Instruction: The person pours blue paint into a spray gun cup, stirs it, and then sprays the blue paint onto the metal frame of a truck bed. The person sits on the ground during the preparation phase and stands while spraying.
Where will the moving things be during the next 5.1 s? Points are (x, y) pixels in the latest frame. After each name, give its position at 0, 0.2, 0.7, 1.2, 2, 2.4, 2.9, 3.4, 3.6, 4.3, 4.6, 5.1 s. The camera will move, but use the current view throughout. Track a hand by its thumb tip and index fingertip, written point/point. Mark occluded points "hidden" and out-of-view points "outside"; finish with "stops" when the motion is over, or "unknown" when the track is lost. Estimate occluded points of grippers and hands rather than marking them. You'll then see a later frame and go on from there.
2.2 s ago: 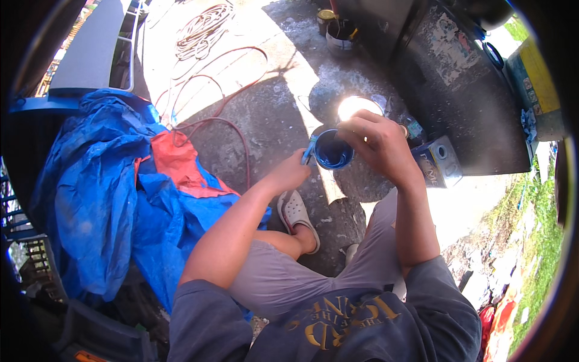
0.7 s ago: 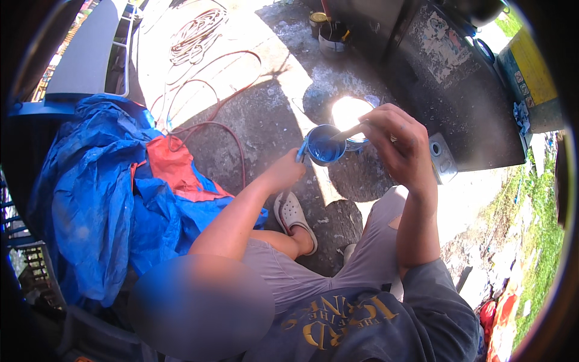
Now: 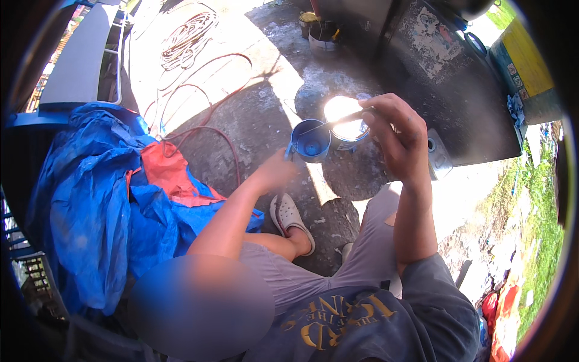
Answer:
spray gun with paint cup: (303, 145) (299, 135) (284, 133) (282, 134) (284, 137) (283, 137) (296, 129) (282, 120) (229, 103) (66, 129) (67, 78) (83, 24)
flat stirring stick: (337, 121) (352, 103) (339, 105) (341, 79) (329, 104) (330, 105) (330, 105) (330, 105) (330, 105) hidden hidden hidden
round blue cup lid: (476, 43) (476, 43) (476, 43) (476, 43) (476, 43) (476, 43) (472, 40) outside outside hidden hidden (78, 10)
left hand: (296, 169)/(296, 158) (297, 163)/(301, 155) (283, 158)/(287, 148) (283, 158)/(285, 153) (281, 160)/(285, 152) (278, 161)/(280, 153) (284, 150)/(288, 143) (253, 147)/(260, 124) (198, 144)/(215, 114) (58, 142)/(75, 106) (58, 78)/(78, 71) (78, 21)/(83, 36)
right hand: (366, 117)/(364, 104) (380, 101)/(376, 91) (368, 92)/(363, 91) (362, 105)/(360, 100) (341, 121)/(343, 114) (361, 110)/(367, 97) (464, 47)/(477, 30) (318, 46)/outside (114, 82)/outside unknown

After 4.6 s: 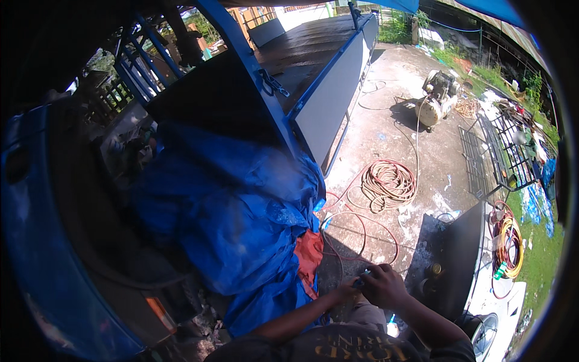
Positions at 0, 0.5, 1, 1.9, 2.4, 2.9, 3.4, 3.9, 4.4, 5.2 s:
spray gun with paint cup: (361, 281) (384, 202) (405, 148) (401, 121) (401, 125) (414, 128) (415, 131) (415, 130) (416, 134) (412, 129)
round blue cup lid: (369, 273) (393, 195) (417, 132) (410, 100) (405, 106) (420, 111) (422, 114) (422, 112) (423, 116) (420, 112)
red air hose: (337, 253) (337, 253) (389, 211) (403, 167) (408, 171) (416, 172) stops
left hand: (363, 292)/(364, 280) (386, 207)/(375, 203) (398, 163)/(391, 163) (402, 162)/(405, 162) (398, 131)/(386, 125) (418, 136)/(403, 128) (419, 138)/(407, 130) (419, 137)/(407, 130) unknown
right hand: (362, 291)/(364, 279) (401, 214)/(406, 194) (396, 167)/(396, 157) (392, 137)/(394, 126) (394, 147)/(392, 143) (409, 140)/(407, 143) (410, 144)/(408, 148) (410, 143)/(408, 146) (410, 145)/(409, 150) (409, 142)/(407, 144)

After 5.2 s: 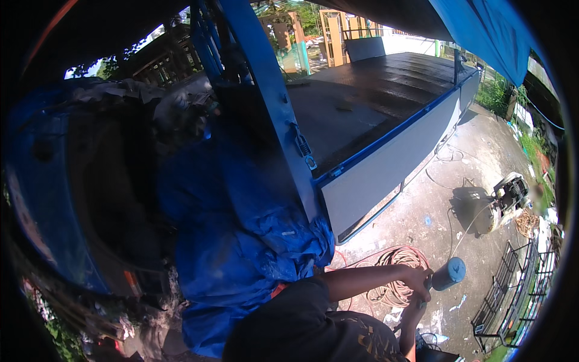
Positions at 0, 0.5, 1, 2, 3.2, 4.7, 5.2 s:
spray gun with paint cup: (433, 281) (436, 279) (433, 276) (400, 263) (276, 262) (278, 272) (271, 284)
round blue cup lid: (456, 270) (457, 264) (451, 259) (420, 249) (285, 246) (283, 255) (272, 273)
red air hose: (396, 328) (400, 324) (402, 327) (372, 325) (277, 307) (280, 303) (312, 290)
left hand: (426, 303)/(431, 272) (427, 298)/(432, 268) (426, 298)/(426, 265) (322, 319)/(320, 315) (237, 299)/(239, 298) (237, 302)/(239, 303) (227, 300)/(231, 302)
right hand: (419, 294)/(417, 292) (418, 290)/(416, 290) (416, 290)/(415, 288) (391, 288)/(395, 272) (273, 284)/(272, 266) (280, 292)/(281, 276) (274, 302)/(275, 286)

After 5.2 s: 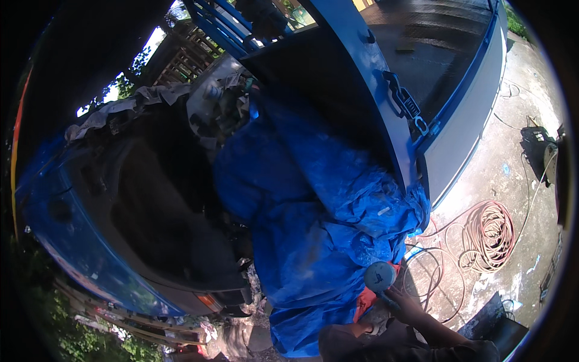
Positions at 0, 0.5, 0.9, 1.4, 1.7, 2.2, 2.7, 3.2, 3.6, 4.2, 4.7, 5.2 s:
spray gun with paint cup: (381, 290) (389, 283) (388, 261) (411, 264) (424, 265) (397, 242) (244, 105) (198, 86) (198, 68) (185, 89) (167, 68) (173, 9)
round blue cup lid: (380, 276) (390, 268) (390, 241) (417, 241) (435, 245) (401, 212) (222, 81) (194, 74) (201, 56) (188, 77) (171, 57) outside
red air hose: (429, 290) (424, 268) (396, 308) (398, 304) (403, 303) (400, 295) (298, 159) (200, 100) (184, 80) (173, 94) (151, 74) (151, 33)
left hand: (327, 315)/(331, 315) (333, 322)/(338, 322) (237, 304)/(236, 294) (107, 164)/(91, 174) (102, 156)/(95, 162) (96, 164)/(98, 155) unknown
right hand: (386, 312)/(386, 291) (395, 302)/(393, 286) (393, 281)/(391, 263) (410, 286)/(410, 266) (421, 289)/(424, 269) (396, 265)/(395, 244) (244, 127)/(252, 120) (192, 98)/(201, 91) (189, 81)/(200, 74) (177, 98)/(186, 92) (158, 77)/(169, 72) (164, 20)/(177, 13)

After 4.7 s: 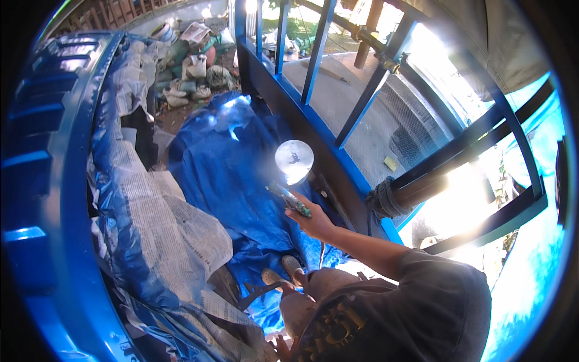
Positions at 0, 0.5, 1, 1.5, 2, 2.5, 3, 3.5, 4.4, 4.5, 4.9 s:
spray gun with paint cup: (289, 187) (383, 136) (428, 128) (419, 116) (409, 167) (401, 196) (404, 200) (408, 203) (436, 197) (436, 197) (412, 203)
round blue cup lid: (294, 157) (400, 101) (451, 102) (440, 90) (432, 137) (415, 166) (420, 168) (431, 173) (460, 178) (459, 178) (434, 183)
red air hose: (322, 254) (378, 243) (400, 237) (391, 229) (390, 261) (395, 279) (394, 279) (395, 281) (392, 267) (392, 267) (376, 266)
left hand: (289, 332)/(283, 325) (277, 328)/(269, 318) (284, 359)/(275, 343) (299, 319)/(290, 305) (412, 205)/(396, 164) (413, 222)/(388, 180) (423, 228)/(396, 186) (406, 212)/(394, 186) (405, 234)/(407, 232) (405, 234)/(407, 232) (387, 240)/(389, 238)
right hand: (286, 212)/(288, 192) (372, 160)/(377, 146) (416, 141)/(418, 137) (408, 128)/(407, 128) (398, 187)/(398, 178) (390, 222)/(392, 211) (390, 223)/(395, 209) (401, 224)/(405, 211) (421, 206)/(428, 201) (421, 206)/(428, 201) (401, 211)/(406, 207)

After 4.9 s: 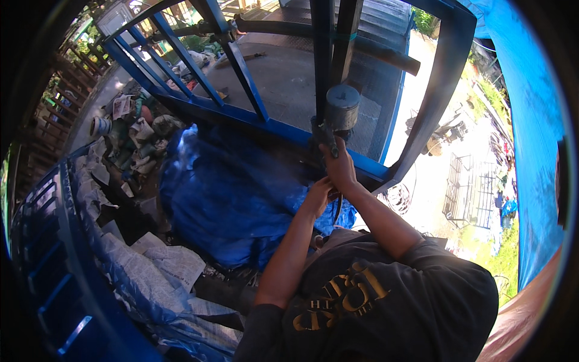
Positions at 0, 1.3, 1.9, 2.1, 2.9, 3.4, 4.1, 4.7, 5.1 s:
spray gun with paint cup: (334, 131) (357, 75) (375, 82) (368, 85) (389, 45) (380, 76) (359, 103) (313, 93) (268, 62)
round blue cup lid: (343, 97) (377, 26) (402, 36) (388, 41) outside (392, 22) (360, 43) (317, 39) (274, 23)
red air hose: (338, 210) (357, 204) (366, 205) (366, 204) (378, 195) (388, 212) (396, 215) (352, 212) (305, 190)
left hand: (337, 178)/(341, 175) (354, 142)/(360, 136) (365, 147)/(371, 140) (366, 152)/(371, 147) (367, 126)/(360, 110) (384, 117)/(394, 105) (373, 141)/(384, 128) (310, 118)/(314, 101) (273, 115)/(280, 111)
right hand: (324, 146)/(332, 137) (339, 101)/(356, 85) (355, 104)/(369, 85) (355, 110)/(367, 94) (368, 72)/(376, 64) (367, 121)/(369, 98) (359, 147)/(358, 124) (305, 127)/(309, 113) (258, 86)/(270, 81)

